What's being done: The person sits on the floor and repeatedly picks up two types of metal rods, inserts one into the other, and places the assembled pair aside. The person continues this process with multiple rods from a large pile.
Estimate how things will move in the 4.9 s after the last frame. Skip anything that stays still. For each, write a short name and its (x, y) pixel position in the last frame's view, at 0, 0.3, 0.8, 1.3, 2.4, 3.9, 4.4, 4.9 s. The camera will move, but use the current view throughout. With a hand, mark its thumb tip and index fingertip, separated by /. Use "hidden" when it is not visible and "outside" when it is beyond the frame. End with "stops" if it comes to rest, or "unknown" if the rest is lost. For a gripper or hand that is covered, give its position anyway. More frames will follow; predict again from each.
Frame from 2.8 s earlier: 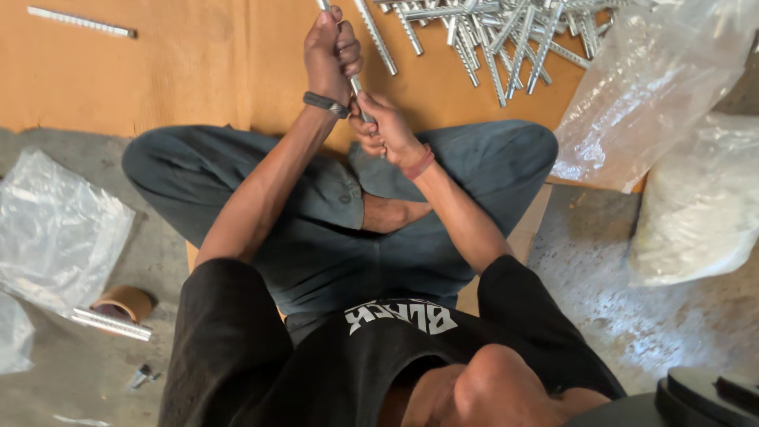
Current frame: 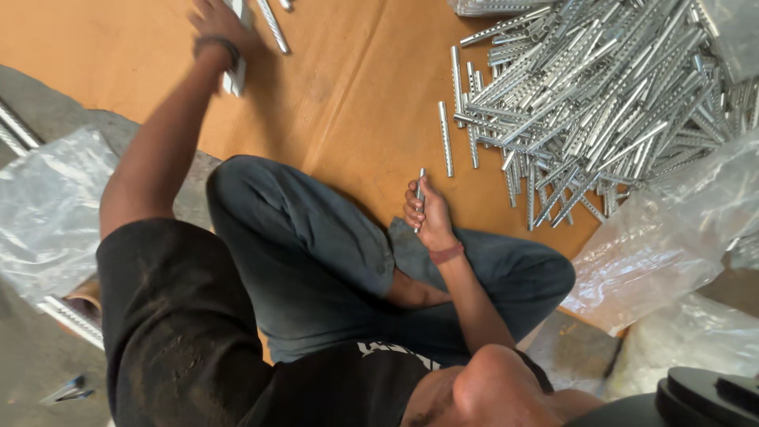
perforated silver metal tube: hidden hidden (263, 96) (387, 137) hidden hidden hidden hidden
perforated silver metal tube: hidden hidden hidden (309, 128) hidden (431, 116) hidden hidden
perforated silver metal tube: hidden (284, 139) (324, 159) stops
perforated silver metal tube: hidden (242, 132) (257, 125) stops
left hand: (252, 29)/outside (302, 122)/(273, 77) (293, 92)/(273, 81) (376, 88)/(385, 108) (408, 81)/(395, 73) (434, 88)/(440, 91) (327, 97)/(313, 73) (309, 129)/(304, 120)
right hand: (425, 178)/(414, 189) (420, 179)/(410, 190) (426, 179)/(415, 193) (413, 195)/(405, 207) (401, 191)/(402, 202) (416, 190)/(407, 209) (415, 182)/(403, 196) (419, 183)/(408, 199)

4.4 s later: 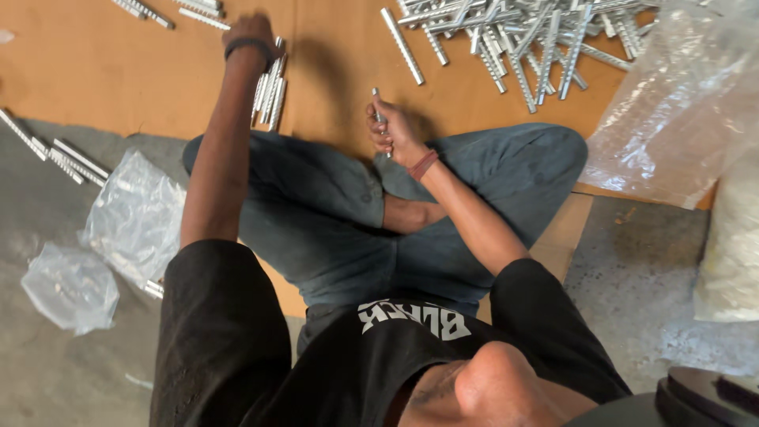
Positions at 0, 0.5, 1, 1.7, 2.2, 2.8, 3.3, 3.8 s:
perforated silver metal tube: (272, 90) (280, 86) (330, 67) (344, 54) hidden hidden hidden hidden
perforated silver metal tube: (276, 106) (276, 106) (276, 106) (276, 106) (301, 88) (333, 65) (348, 37) hidden
left hand: (285, 51)/(265, 34) (290, 91)/(284, 85) (313, 43)/(324, 45) (336, 30)/(346, 34) (289, 18)/(275, 17) (311, 40)/(320, 43) (335, 9)/(346, 11) (288, 13)/(281, 13)
right hand: (377, 96)/(371, 115) (378, 95)/(375, 115) (362, 112)/(369, 125) (373, 107)/(379, 120) (380, 101)/(382, 119) (361, 116)/(372, 129) (374, 110)/(381, 119) (376, 100)/(379, 120)

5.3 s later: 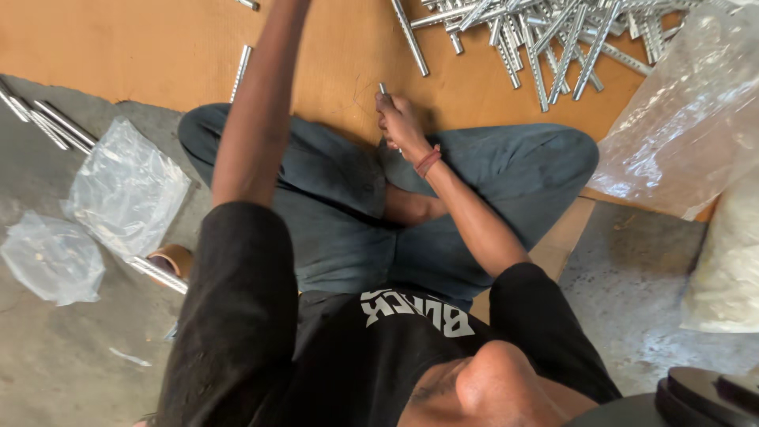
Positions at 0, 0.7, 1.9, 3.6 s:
short thin metal pin: (390, 114) (374, 112) (386, 109) (400, 105)
right hand: (379, 96)/(382, 115) (363, 105)/(374, 121) (378, 92)/(380, 112) (392, 85)/(391, 104)

